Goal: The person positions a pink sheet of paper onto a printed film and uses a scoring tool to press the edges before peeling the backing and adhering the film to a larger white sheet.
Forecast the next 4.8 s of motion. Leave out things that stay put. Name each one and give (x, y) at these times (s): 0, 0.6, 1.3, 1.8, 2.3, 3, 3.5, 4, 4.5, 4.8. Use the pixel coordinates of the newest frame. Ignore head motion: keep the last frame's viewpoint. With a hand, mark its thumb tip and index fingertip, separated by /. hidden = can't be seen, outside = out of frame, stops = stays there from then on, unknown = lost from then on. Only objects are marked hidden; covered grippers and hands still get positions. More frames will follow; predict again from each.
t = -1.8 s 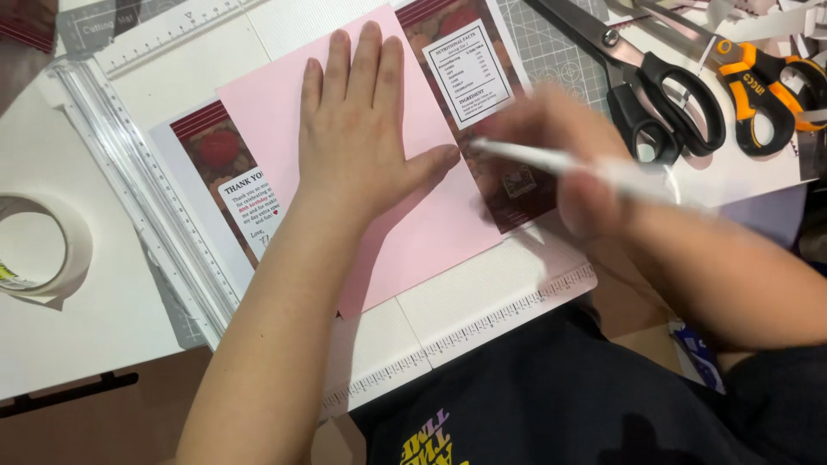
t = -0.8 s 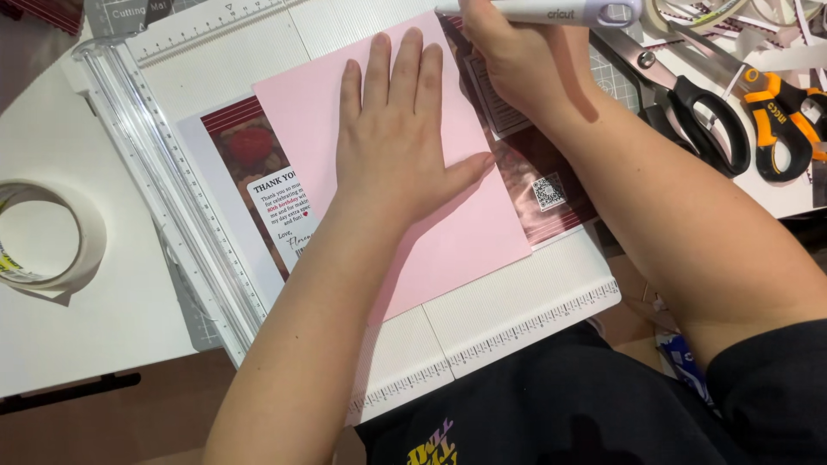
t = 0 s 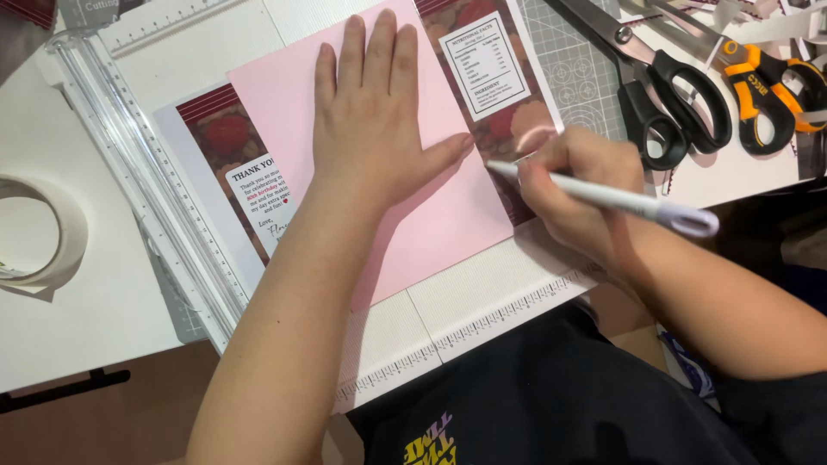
white scoring stylus: (601, 196) (608, 102) (491, 22) (530, 84) (618, 281) (518, 37) (482, 22) (559, 151) (648, 289) (536, 307)
left hand: (470, 136)/(403, 26) (470, 133)/(403, 26) (469, 137)/(399, 31) (467, 136)/(399, 27) (462, 124)/(401, 26) stops
right hand: (529, 164)/(530, 178) (512, 87)/(522, 78) (434, 12)/outside (461, 71)/(473, 81) (552, 252)/(549, 239) (449, 32)/(452, 21) (432, 11)/(427, 1) (488, 130)/(495, 133) (567, 257)/(548, 214) (499, 261)/(489, 261)

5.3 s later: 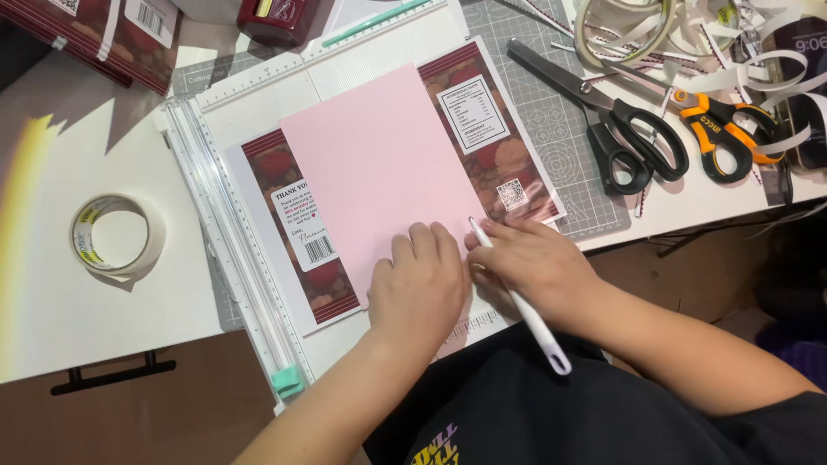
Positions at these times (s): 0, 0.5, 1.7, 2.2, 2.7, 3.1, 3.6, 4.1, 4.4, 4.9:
white scoring stylus: (519, 297) (584, 209) (659, 88) (655, 189) (639, 219) (588, 236) (580, 151) (556, 162) (564, 164) (555, 160)
pink paper sheet: (385, 183) (389, 186) (503, 246) (459, 200) (449, 194) (403, 189) (423, 177) (412, 182) (411, 183) (396, 189)
glossy maroon printed sheet: (394, 186) (396, 187) (517, 268) (456, 195) (452, 177) (414, 184) (421, 181) (420, 180) (426, 176) (418, 181)
left hand: (455, 259)/(433, 230) (495, 259)/(447, 218) (437, 334)/(441, 340) (358, 248)/(362, 237) (348, 211)/(341, 173) (322, 170)/(322, 148) (326, 117)/(357, 106) (347, 148)/(361, 144) (337, 181)/(359, 160) (363, 197)/(353, 158)
right hand: (473, 270)/(467, 258) (538, 198)/(552, 169) (566, 157)/(579, 130) (556, 184)/(596, 154) (545, 201)/(585, 174) (537, 203)/(556, 191) (536, 146)/(559, 124) (517, 160)/(547, 133) (526, 144)/(547, 125) (512, 146)/(537, 126)

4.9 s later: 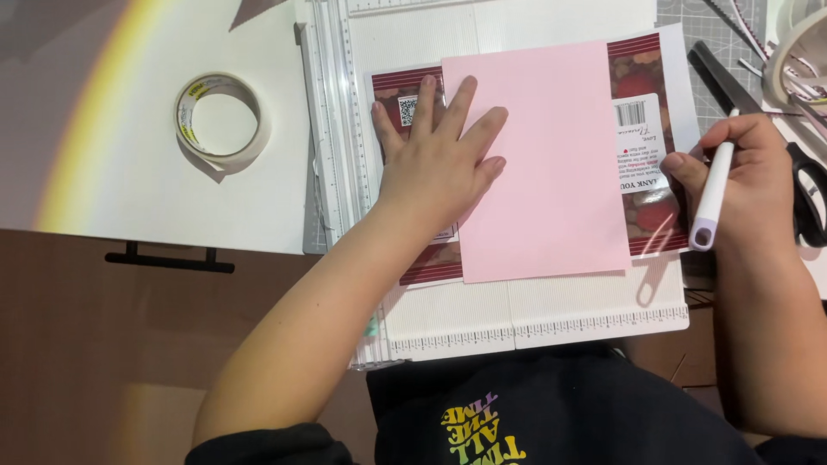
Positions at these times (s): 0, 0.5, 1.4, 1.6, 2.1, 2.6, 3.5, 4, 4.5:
white scoring stylus: (716, 185) (699, 177) (685, 110) (688, 109) (682, 109) (683, 109) (692, 191) (689, 195) (497, 352)
left hand: (500, 160)/(499, 116) (499, 163)/(499, 114) (499, 161)/(490, 104) (499, 163)/(490, 103) (499, 163)/(490, 103) (499, 163)/(489, 104) (483, 163)/(486, 105) stops
right hand: (668, 155)/(710, 143) (687, 136)/(739, 109) (680, 91)/(703, 79) (676, 94)/(703, 81) (672, 98)/(698, 81) (675, 96)/(699, 83) (693, 163)/(707, 156) (686, 167)/(704, 160) (455, 335)/(455, 314)

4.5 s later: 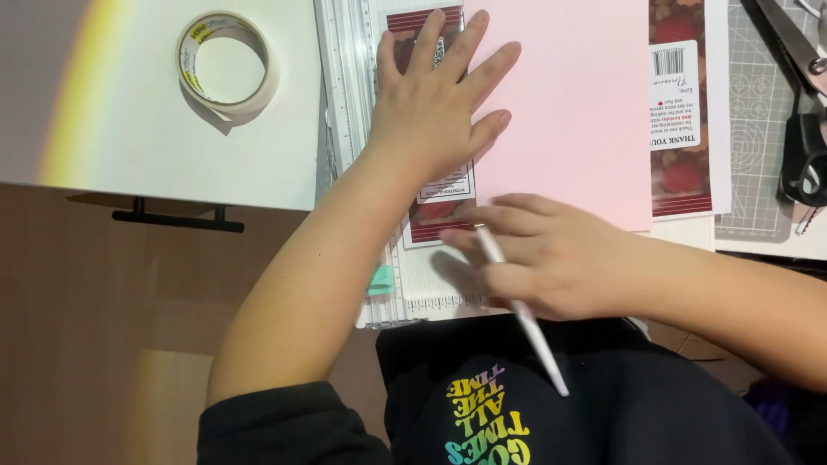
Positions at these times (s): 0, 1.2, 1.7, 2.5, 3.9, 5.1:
white scoring stylus: (519, 307) (725, 169) (718, 175) (610, 190) (624, 133) (618, 137)
left hand: (506, 113)/(512, 47) (513, 126)/(514, 47) (514, 125)/(514, 46) (514, 125)/(514, 44) (487, 113)/(507, 48) (609, 11)/outside
right hand: (475, 290)/(476, 269) (731, 138)/(756, 140) (728, 144)/(751, 146) (587, 179)/(606, 162) (610, 120)/(644, 95) (607, 114)/(622, 91)

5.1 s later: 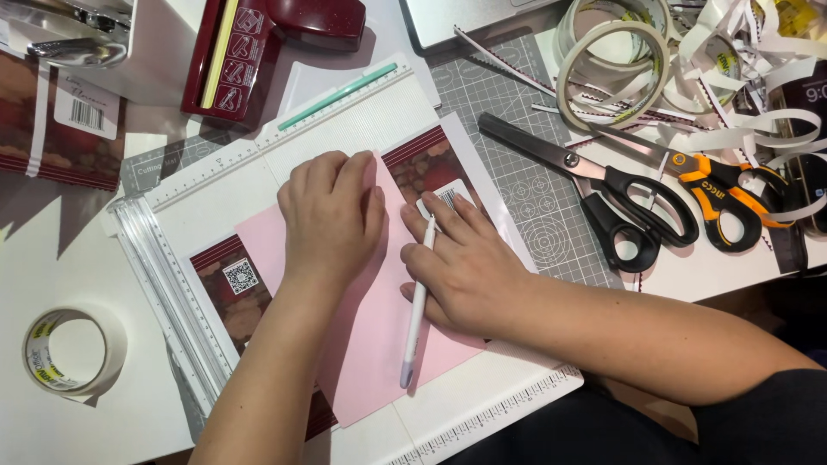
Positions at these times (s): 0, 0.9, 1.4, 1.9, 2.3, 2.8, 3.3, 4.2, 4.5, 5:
white scoring stylus: (419, 301) (418, 299) (418, 300) (418, 299) (418, 299) (417, 299) (490, 270) (516, 415) (515, 411) (513, 402)
left hand: (374, 190)/(367, 159) (369, 179)/(370, 158) (372, 183)/(371, 158) (374, 182)/(371, 158) (371, 182)/(371, 158) (376, 184)/(372, 160) (391, 205)/(372, 161) stops
right hand: (400, 286)/(408, 257) (398, 285)/(411, 258) (399, 285)/(411, 258) (399, 285)/(411, 258) (398, 285)/(412, 257) (398, 284)/(411, 257) (453, 248)/(461, 217) (492, 401)/(509, 393) (494, 396)/(509, 387) (491, 387)/(508, 379)

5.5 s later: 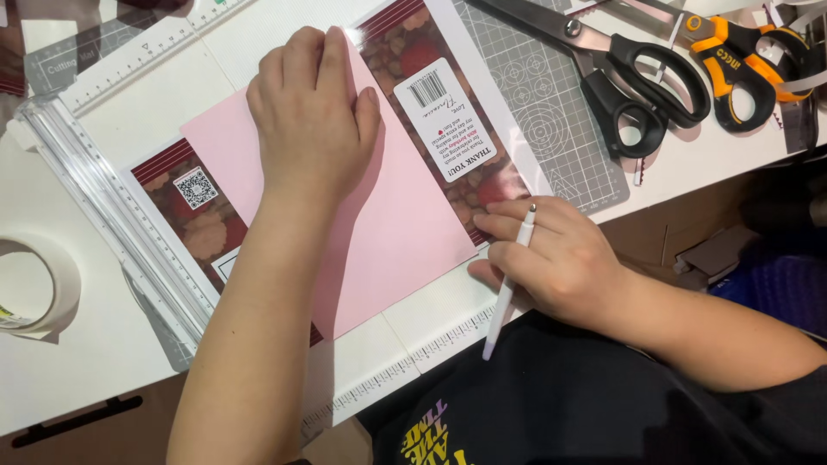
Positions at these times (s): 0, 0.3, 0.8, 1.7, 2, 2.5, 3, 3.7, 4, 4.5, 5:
white scoring stylus: (510, 280) (542, 282) (620, 259) (415, 32) (419, 43) (505, 170) (562, 251) (421, 28) (412, 36) (427, 58) (524, 232)
left hand: (362, 94)/(336, 36) (370, 97)/(337, 38) (371, 95)/(349, 65) (359, 100)/(339, 62) (360, 102)/(339, 65) (360, 102)/(340, 63) (360, 100)/(343, 64) (358, 100)/(334, 68) stops
right hand: (471, 266)/(499, 254) (490, 282)/(515, 242) (553, 244)/(530, 189) (355, 32)/(363, 30) (358, 38)/(377, 47) (441, 155)/(445, 155) (493, 233)/(494, 225) (358, 42)/(355, 28) (353, 40)/(350, 30) (359, 62)/(375, 64) (455, 205)/(457, 195)

